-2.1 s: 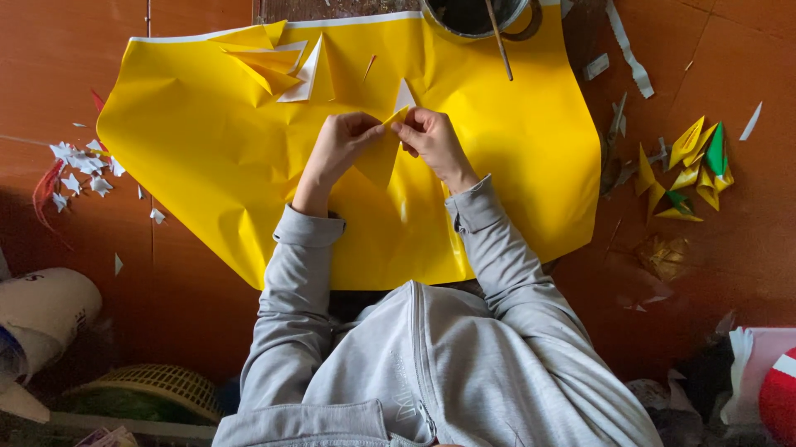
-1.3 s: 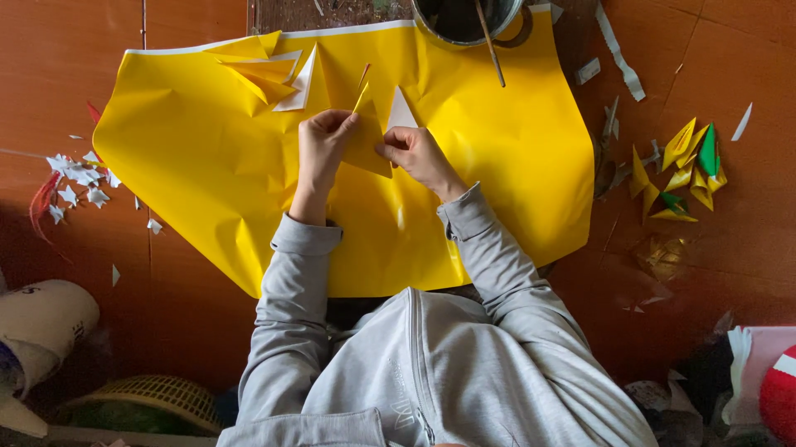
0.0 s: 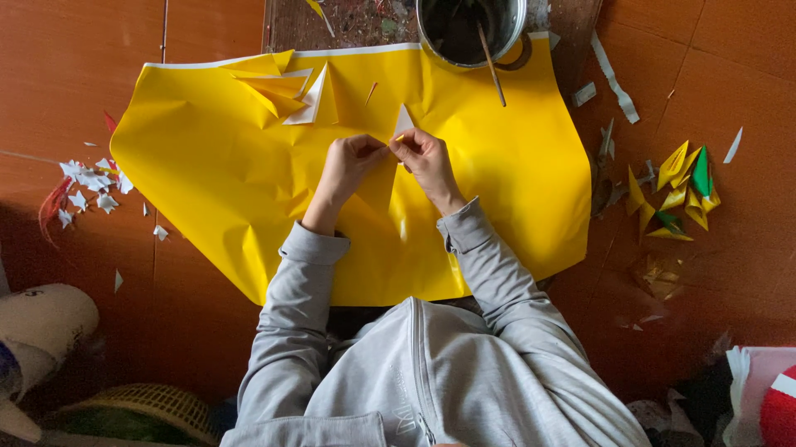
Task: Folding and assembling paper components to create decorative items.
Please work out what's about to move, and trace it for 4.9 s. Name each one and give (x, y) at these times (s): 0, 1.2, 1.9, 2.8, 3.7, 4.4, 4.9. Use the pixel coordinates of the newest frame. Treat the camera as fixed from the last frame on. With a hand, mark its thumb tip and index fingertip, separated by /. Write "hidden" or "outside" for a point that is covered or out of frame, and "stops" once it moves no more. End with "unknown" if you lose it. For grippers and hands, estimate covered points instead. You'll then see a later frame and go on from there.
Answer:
yellow paper triangle: (379, 178) (390, 163) (374, 145) (390, 145) (393, 158) (384, 178) (406, 160)
left hand: (385, 150)/(386, 152) (373, 151)/(375, 150) (371, 137)/(377, 133) (396, 155)/(401, 164) (394, 162)/(392, 179) (390, 155)/(387, 157) (383, 165)/(386, 167)
right hand: (392, 143)/(392, 146) (426, 123)/(426, 127) (413, 137)/(415, 134) (405, 142)/(403, 139) (409, 137)/(406, 141) (395, 146)/(398, 152) (433, 119)/(436, 132)

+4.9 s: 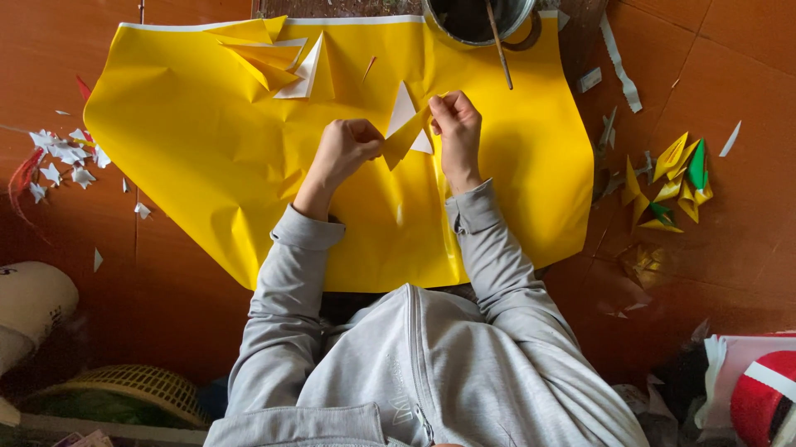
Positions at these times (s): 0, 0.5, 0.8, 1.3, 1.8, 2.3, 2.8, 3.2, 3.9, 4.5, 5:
yellow paper triangle: (404, 138) (303, 59) (251, 63) (251, 63) (251, 63) (251, 63) (251, 63) (251, 63) (251, 63) (251, 63) hidden
yellow paper triangle with white back: hidden hidden hidden (359, 117) (350, 107) (365, 130) (354, 127) (368, 145) (374, 161) (375, 164) (363, 160)
white-backed yellow paper triangle: (404, 112) (403, 120) (400, 119) (379, 123) (388, 132) (480, 83) (402, 112) (389, 101) stops
left hand: (378, 143)/(382, 145) (300, 95)/(304, 95) (301, 91)/(307, 90) (357, 113)/(358, 109) (363, 116)/(357, 115) (347, 105)/(349, 115) (347, 106)/(353, 108) (370, 120)/(372, 124) (381, 136)/(380, 126) (382, 138)/(380, 132) (367, 139)/(365, 137)
right hand: (434, 96)/(436, 110) (408, 128)/(422, 99) (408, 137)/(421, 102) (388, 139)/(384, 132) (389, 138)/(382, 128) (464, 100)/(466, 90) (406, 129)/(402, 127) (388, 136)/(379, 140) (392, 119)/(392, 129) (394, 120)/(392, 128) (405, 112)/(401, 114)

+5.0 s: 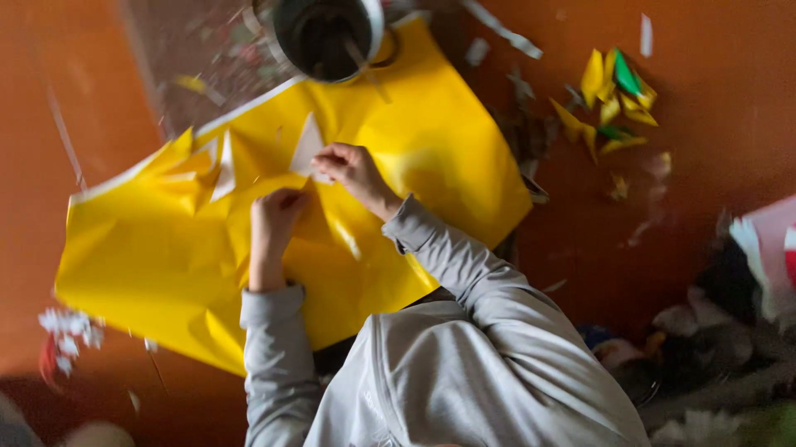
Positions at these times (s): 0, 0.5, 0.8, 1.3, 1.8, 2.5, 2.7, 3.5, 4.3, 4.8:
yellow paper triangle with white back: (311, 216) (291, 210) (306, 207) (303, 203) (291, 213) (292, 210) (292, 212) (294, 212) (300, 213) (311, 212)
metal scissors: (524, 122) (513, 86) (543, 108) (475, 140) (319, 205) (313, 212) (312, 212) (313, 209) (341, 206) (536, 87)
left hand: (305, 198)/(304, 197) (274, 188)/(276, 190) (286, 179)/(292, 185) (283, 179)/(289, 183) (268, 186)/(273, 190) (270, 185)/(278, 189) (270, 186)/(278, 189) (280, 189)/(287, 196) (279, 191)/(286, 197) (294, 188)/(299, 196)
right hand: (318, 163)/(317, 166) (519, 93)/(519, 80) (544, 111)/(553, 89) (458, 132)/(458, 91) (321, 223)/(320, 202) (311, 231)/(313, 211) (312, 231)/(314, 213) (312, 231)/(318, 214) (327, 208)/(330, 181) (542, 95)/(545, 86)

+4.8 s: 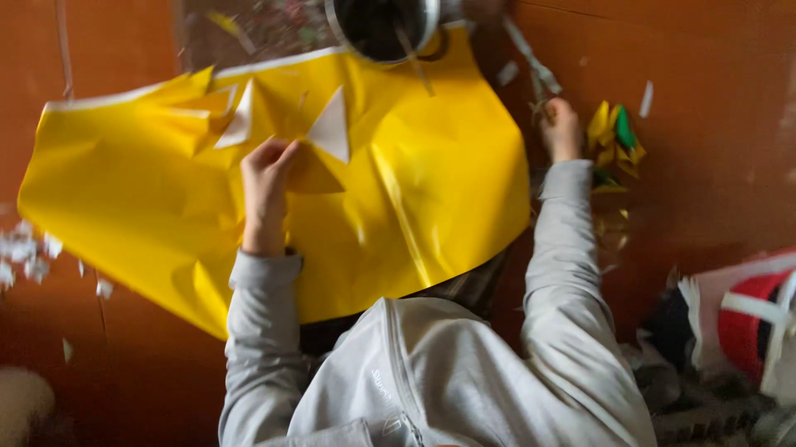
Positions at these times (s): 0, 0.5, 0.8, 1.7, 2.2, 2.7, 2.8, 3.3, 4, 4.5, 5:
yellow paper triangle with white back: (311, 173) (323, 187) (329, 186) (332, 148) (330, 174) (328, 151) (331, 150) (331, 155) (325, 175) (341, 156) (275, 110)
metal scissors: (541, 102) (527, 123) stops
left hand: (299, 143)/(302, 153) (323, 163)/(325, 162) (332, 162)/(330, 162) (305, 166)/(320, 160) (334, 170)/(344, 182) (331, 163)/(343, 167) (331, 162)/(343, 168) (331, 158)/(338, 177) (327, 158)/(326, 158) (320, 169)/(321, 171) (277, 141)/(279, 146)
right hand: (543, 111)/(548, 104) (411, 111)/(414, 107) (338, 161)/(337, 161) (366, 131)/(360, 130) (352, 159)/(345, 165) (333, 150)/(331, 153) (330, 148)/(332, 155) (336, 137)/(336, 144) (328, 152)/(338, 158) (353, 118)/(362, 130) (327, 132)/(351, 116)

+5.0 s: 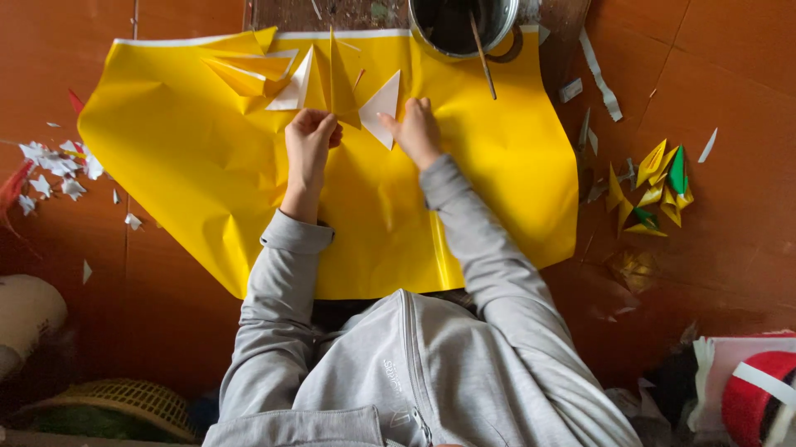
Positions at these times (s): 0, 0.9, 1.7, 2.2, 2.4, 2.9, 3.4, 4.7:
yellow paper triangle with white back: (338, 84) (360, 68) stops
yellow paper triangle with white back: hidden (374, 143) (379, 149) (382, 147) (374, 162) (378, 168) (370, 145) (396, 132)
white-backed yellow paper triangle: (382, 109) (377, 148) (383, 157) (383, 152) (402, 141) (402, 159) (396, 159) (370, 117)
left hand: (333, 115)/(334, 120) (361, 116)/(366, 118) (373, 130)/(371, 123) (364, 128)/(371, 128) (347, 131)/(348, 132) (378, 138)/(375, 139) (360, 119)/(363, 124) (386, 147)/(390, 156)
right hand: (381, 117)/(408, 106) (378, 148)/(382, 143) (375, 140)/(392, 143) (385, 137)/(392, 133) (409, 118)/(414, 116) (385, 132)/(391, 131) (422, 112)/(424, 114) (390, 129)/(388, 133)

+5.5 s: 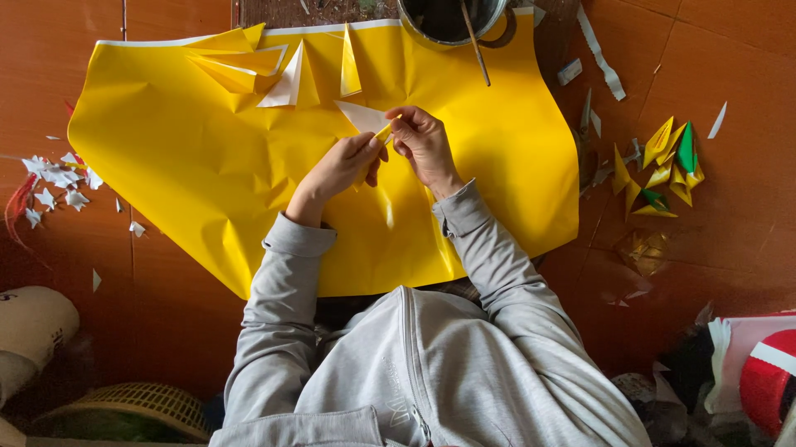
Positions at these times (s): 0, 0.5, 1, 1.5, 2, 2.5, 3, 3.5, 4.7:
yellow paper triangle with white back: (382, 137) (382, 137) (376, 136) (382, 146) (394, 109) (394, 109) (394, 109) hidden hidden
white-backed yellow paper triangle: (362, 117) (362, 117) (362, 117) (362, 117) (362, 117) (362, 117) (358, 138) (362, 126) (369, 133)
left hand: (378, 140)/(383, 161) (380, 143)/(380, 159) (378, 143)/(374, 153) (369, 147)/(370, 153) (331, 111)/(336, 114) (317, 105)/(317, 98) (326, 113)/(323, 101) (335, 112)/(346, 126) (351, 127)/(356, 120)
right hand: (396, 121)/(391, 120) (395, 117)/(390, 121) (381, 126)/(385, 134) (396, 113)/(400, 123) (418, 92)/(434, 76) (346, 79)/(359, 81) (353, 122)/(359, 108) (379, 115)/(384, 81) (408, 113)/(409, 112)

